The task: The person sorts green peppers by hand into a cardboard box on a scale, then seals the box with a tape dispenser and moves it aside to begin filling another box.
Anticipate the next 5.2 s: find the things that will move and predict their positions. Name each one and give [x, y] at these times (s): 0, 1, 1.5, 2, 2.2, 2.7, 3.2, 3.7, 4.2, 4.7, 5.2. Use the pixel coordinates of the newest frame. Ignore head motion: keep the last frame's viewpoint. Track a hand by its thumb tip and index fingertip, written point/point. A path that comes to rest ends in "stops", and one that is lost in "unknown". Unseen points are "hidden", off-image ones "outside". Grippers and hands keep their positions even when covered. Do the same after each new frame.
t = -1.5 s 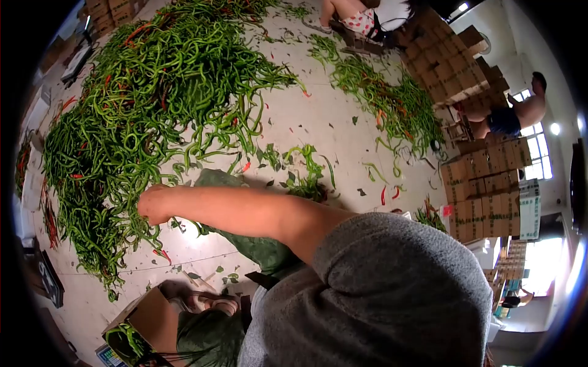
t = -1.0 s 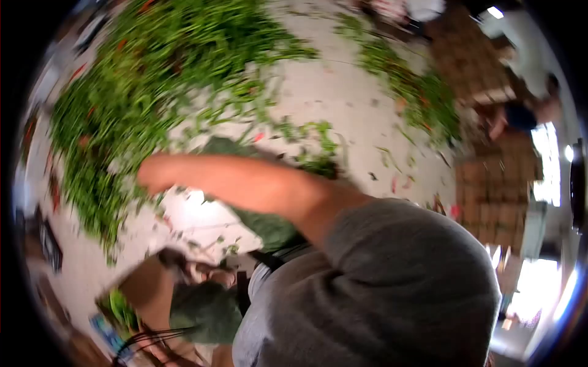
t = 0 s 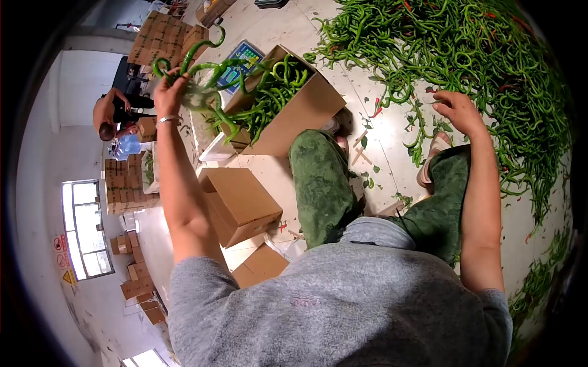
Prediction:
handful of long green peppers: hidden hidden hidden [259, 95] [252, 94] [300, 32] hidden hidden hidden hidden hidden
small bunch of green peppers: hidden hidden hidden hidden hidden hidden hidden [274, 91] [246, 44] hidden hidden
left hand: [185, 75]/[181, 69] [428, 27]/[420, 16] [255, 75]/[255, 73] [267, 113]/[263, 98] [250, 102]/[247, 91] [283, 46]/[284, 36] [353, 46]/[350, 39] [279, 96]/[279, 93] [270, 42]/[264, 34] [332, 60]/[334, 54] [233, 124]/[229, 112]
right hand: [437, 106]/[438, 97] [440, 107]/[441, 96] [426, 109]/[427, 96] [418, 110]/[419, 99] [417, 110]/[418, 98] [413, 110]/[414, 97] [413, 110]/[414, 97] [413, 107]/[414, 96] [408, 108]/[409, 96] [398, 111]/[399, 99] [404, 110]/[405, 98]

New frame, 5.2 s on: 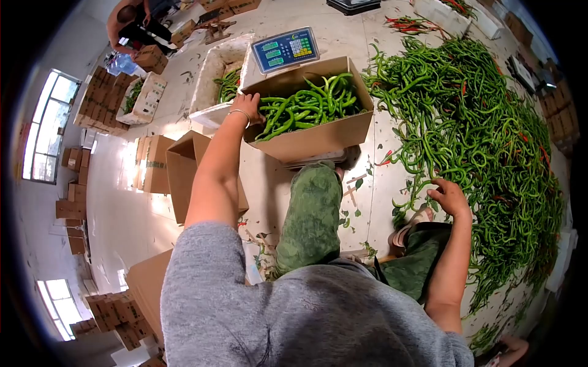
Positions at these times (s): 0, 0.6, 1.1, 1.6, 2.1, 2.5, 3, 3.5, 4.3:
slender green pepper: hidden hidden hidden hidden [291, 71] [307, 82] hidden hidden hidden
left hand: [255, 107]/[257, 92] [279, 105]/[280, 84] [274, 109]/[278, 92] [294, 116]/[314, 106] [273, 73]/[274, 68] [291, 82]/[295, 74] [332, 100]/[333, 92] [282, 87]/[289, 69] [268, 145]/[268, 144]
right hand: [430, 193]/[434, 182] [424, 188]/[427, 178] [429, 192]/[433, 182] [432, 192]/[435, 182] [430, 192]/[435, 181] [433, 192]/[437, 182] [432, 190]/[436, 179] [430, 189]/[434, 178] [356, 127]/[360, 128]

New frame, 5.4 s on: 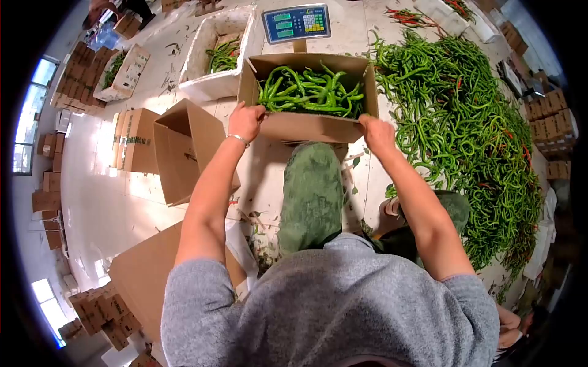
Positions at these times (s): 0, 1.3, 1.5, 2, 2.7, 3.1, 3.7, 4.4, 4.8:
left hand: [264, 114]/[259, 116] [239, 89]/[241, 83] [239, 130]/[229, 119] [229, 122]/[226, 117] [289, 110]/[290, 93] [282, 112]/[288, 96] [331, 119]/[341, 109] [306, 103]/[315, 100] [256, 82]/[258, 81]
right hand: [367, 121]/[365, 122] [444, 154]/[444, 152] [447, 155]/[447, 153] [441, 157]/[442, 157] [436, 146]/[437, 145] stops

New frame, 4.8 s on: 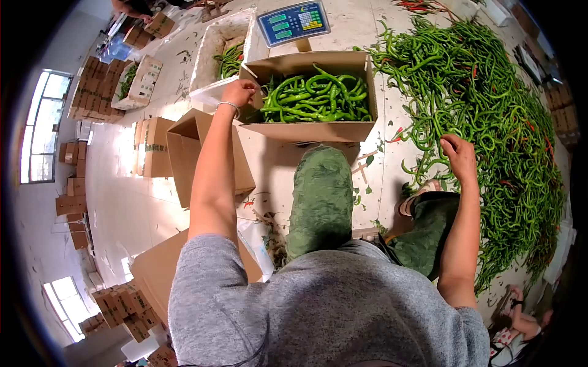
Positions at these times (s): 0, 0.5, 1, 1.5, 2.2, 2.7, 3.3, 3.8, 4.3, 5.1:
long bent green pepper: hidden [267, 98] [240, 104] [246, 139] [165, 121] hidden hidden hidden hidden hidden
left hand: [252, 89]/[255, 88] [257, 109]/[256, 104] [223, 126]/[222, 130] [234, 157]/[235, 162] [178, 143]/[185, 146] [237, 94]/[239, 87] [268, 93]/[275, 83] [275, 119]/[283, 109] [299, 89]/[305, 78] [330, 96]/[335, 88]
right hand: [443, 142]/[445, 141] [436, 140]/[437, 139] [433, 152]/[434, 149] [437, 161]/[439, 159] [439, 163]/[440, 159] [448, 170]/[450, 167] [444, 151]/[445, 148] [436, 148]/[438, 146] stops

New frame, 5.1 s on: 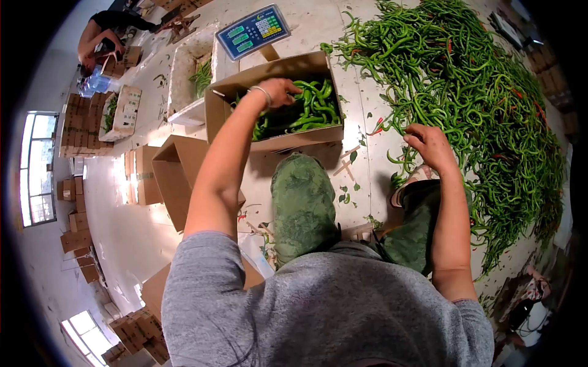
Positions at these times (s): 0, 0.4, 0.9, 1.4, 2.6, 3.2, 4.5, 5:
cardboard box of green peppers: [277, 102] [277, 102] [281, 104] [281, 107] [294, 103] [291, 101] [294, 101] [291, 108]
left hand: [293, 103]/[299, 93] [253, 139]/[258, 131] [218, 135]/[214, 128] [216, 131]/[216, 117] [252, 97]/[249, 99] [258, 88]/[245, 81] [286, 106]/[284, 95] [275, 107]/[262, 95]
right hand: [407, 137]/[410, 132] [401, 141]/[404, 137] [374, 133]/[381, 121] [335, 120]/[346, 131] [307, 122]/[314, 115] [288, 123]/[284, 98] [293, 70]/[306, 59] [299, 116]/[299, 89]

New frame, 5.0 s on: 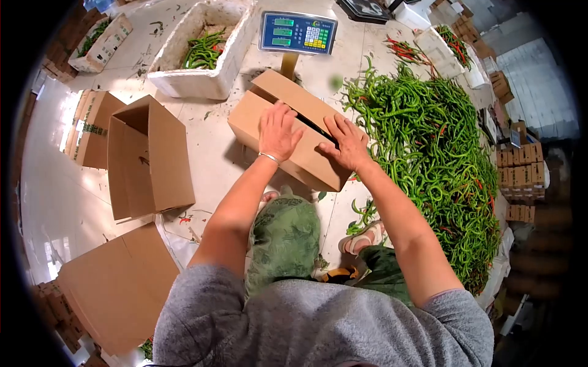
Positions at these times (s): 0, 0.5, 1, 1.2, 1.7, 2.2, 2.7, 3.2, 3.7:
right hand: [320, 149]/[329, 121] [323, 147]/[326, 126] [336, 142]/[333, 124] [329, 149]/[325, 129] [325, 152]/[325, 133] [333, 148]/[330, 129] [323, 149]/[324, 136] [312, 148]/[325, 139] [327, 149]/[328, 134]

